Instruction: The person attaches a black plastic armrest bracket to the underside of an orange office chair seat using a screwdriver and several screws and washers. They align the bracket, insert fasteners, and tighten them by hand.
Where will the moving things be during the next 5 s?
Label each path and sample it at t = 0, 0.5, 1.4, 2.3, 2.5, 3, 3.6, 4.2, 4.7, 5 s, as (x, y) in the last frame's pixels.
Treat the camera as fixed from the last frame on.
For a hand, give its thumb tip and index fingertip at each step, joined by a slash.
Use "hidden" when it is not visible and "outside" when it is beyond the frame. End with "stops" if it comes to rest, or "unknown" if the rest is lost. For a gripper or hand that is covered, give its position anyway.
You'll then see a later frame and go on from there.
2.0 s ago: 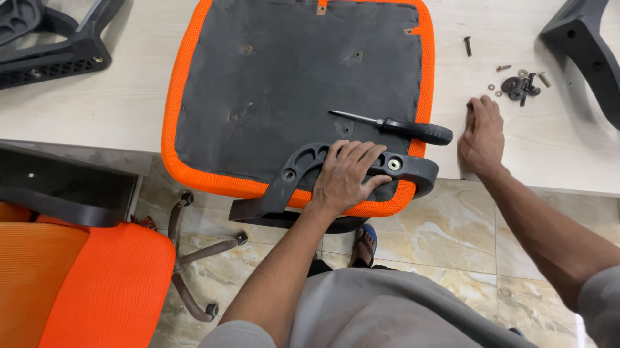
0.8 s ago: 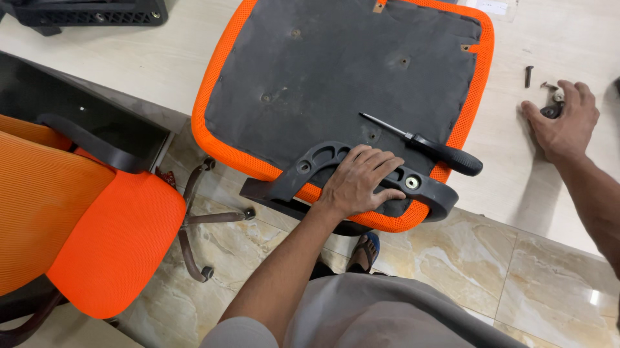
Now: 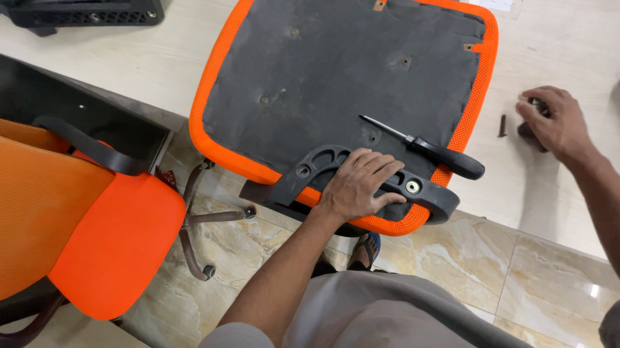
black-handled screwdriver: (427, 149) (427, 149) (427, 149) (427, 149) (427, 149) (407, 151) (588, 133) (580, 145) stops
pile of screws and washers: (533, 118) (519, 110) (524, 106) (526, 99) (532, 96) stops
left hand: (404, 204)/(401, 164) (400, 201)/(398, 162) (402, 199)/(399, 160) (403, 200)/(398, 160) (402, 196)/(399, 156) stops
right hand: (514, 110)/(524, 100) (505, 106)/(507, 102) (498, 109)/(537, 79) (509, 111)/(540, 88) (501, 122)/(517, 109) (415, 162)/(431, 146) (572, 153)/(598, 156) (414, 186)/(415, 173) (409, 183)/(413, 172) (425, 166)/(431, 161)

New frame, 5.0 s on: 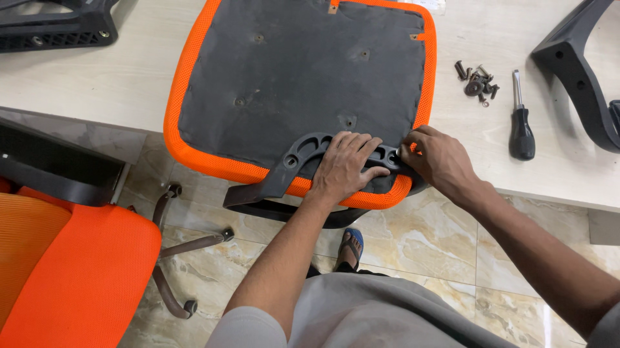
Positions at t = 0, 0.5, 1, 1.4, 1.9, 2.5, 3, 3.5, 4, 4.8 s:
black plastic armrest: (332, 156) (332, 157) (332, 156) (335, 155) (338, 158) (255, 202) (180, 189) (126, 153) (195, 140) (412, 177)
silver washer: hidden hidden (470, 117) (518, 102) stops
left hand: (388, 174)/(378, 140) (387, 174)/(378, 140) (386, 175)/(376, 142) (384, 173)/(370, 134) (299, 184)/(266, 165) (200, 220)/(173, 212) (123, 218)/(91, 224) (24, 205)/(13, 206) (124, 199)/(136, 191) (363, 168)/(359, 167)
right hand: (405, 149)/(409, 145) (462, 129)/(455, 141) (466, 118)/(472, 116) (409, 186)/(423, 162) (411, 182)/(423, 163) (331, 222)/(352, 201) (258, 170)/(283, 131) (200, 170)/(221, 137) (277, 188)/(288, 174) (486, 215)/(513, 204)

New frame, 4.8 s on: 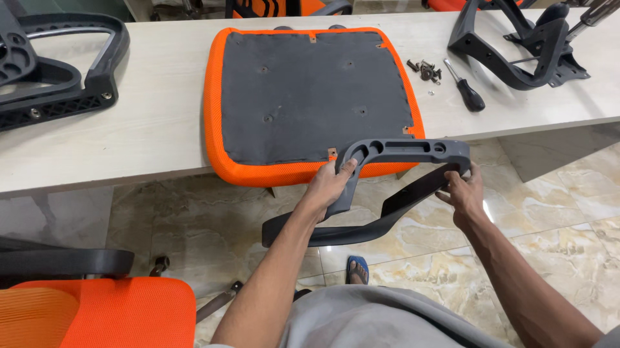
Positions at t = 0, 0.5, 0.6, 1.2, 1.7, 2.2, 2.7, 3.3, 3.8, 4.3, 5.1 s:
black plastic armrest: (387, 162) (381, 143) (375, 142) (362, 150) (363, 148) stops
left hand: (355, 160)/(346, 166) (356, 142)/(345, 155) (350, 143)/(338, 153) (348, 165)/(324, 150) (345, 192)/(322, 162) (340, 183)/(322, 152) (341, 185)/(324, 154) (341, 186)/(324, 158) (340, 189)/(323, 158) (340, 186)/(323, 156) (342, 186)/(322, 153)
right hand: (447, 176)/(460, 164) (444, 144)/(449, 129) (439, 144)/(442, 129) (425, 147)/(426, 136) (427, 142)/(427, 133) (426, 141)/(427, 132) (422, 142)/(428, 126) (421, 142)/(424, 126) (423, 143)/(428, 126) (422, 143)/(425, 127) (423, 142)/(431, 126)

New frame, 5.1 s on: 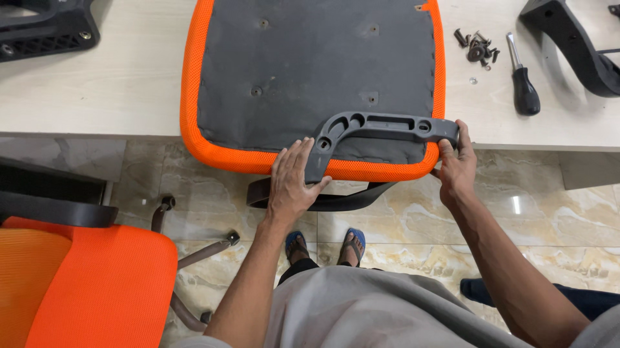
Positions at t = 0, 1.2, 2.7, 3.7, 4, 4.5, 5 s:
silver washer: (473, 80) (473, 80) (478, 86) (471, 59) (467, 60) (454, 52) (438, 55)
long dark screw: hidden hidden hidden hidden hidden (486, 61) (449, 60)
left hand: (330, 181)/(310, 139) (448, 82)/(445, 58) (435, 74)/(426, 57) (474, 54)/(468, 59) (470, 59)/(463, 62) (457, 51)/(453, 53) (437, 55)/(435, 55)
right hand: (444, 140)/(460, 120) (492, 89)/(493, 83) (475, 86)/(478, 92) (490, 67)/(488, 64) (484, 71)/(491, 70) (497, 70)/(495, 65) (460, 68)/(459, 66)

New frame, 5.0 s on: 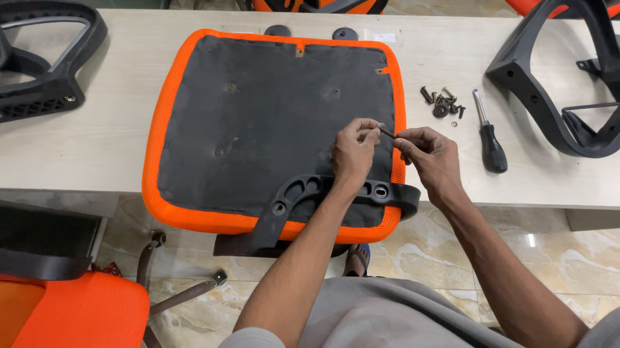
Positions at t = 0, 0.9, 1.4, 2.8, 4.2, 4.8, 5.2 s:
silver washer: (381, 127) (384, 117) (382, 119) (370, 115) (398, 123) (394, 131) (394, 132)
long dark screw: (388, 133) (387, 121) (386, 120) (371, 117) (390, 122) (386, 131) (386, 134)
left hand: (377, 129)/(377, 127) (379, 125)/(386, 115) (378, 129)/(383, 120) (370, 126)/(369, 116) (401, 134)/(402, 116) (399, 141)/(402, 127) (399, 142)/(399, 130)
right hand: (398, 142)/(398, 138) (392, 114)/(387, 113) (383, 121)/(387, 120) (379, 115)/(376, 109) (410, 120)/(405, 119) (405, 130)/(399, 129) (403, 129)/(398, 134)

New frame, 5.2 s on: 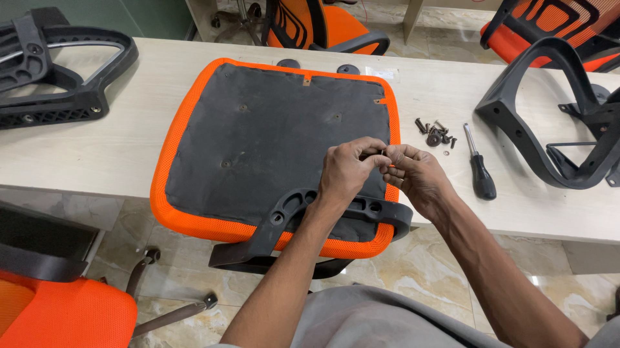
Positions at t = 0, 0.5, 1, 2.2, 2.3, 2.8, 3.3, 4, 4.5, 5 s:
silver washer: (383, 152) (381, 155) (382, 158) (377, 195) (378, 195) (403, 191) hidden hidden hidden hidden
long dark screw: (375, 153) (374, 157) (374, 160) (374, 197) (374, 197) (395, 191) (388, 193) (375, 200) stops
left hand: (386, 159)/(386, 149) (386, 163)/(386, 151) (388, 166)/(383, 147) (369, 209)/(364, 189) stops
right hand: (390, 149)/(386, 154) (388, 148)/(386, 163) (389, 155)/(387, 167) (380, 196)/(387, 194) (379, 198)/(386, 195) (404, 189)/(408, 184) (396, 193)/(399, 186) (378, 203)/(381, 196) (378, 199)/(375, 194) (380, 197)/(382, 192)

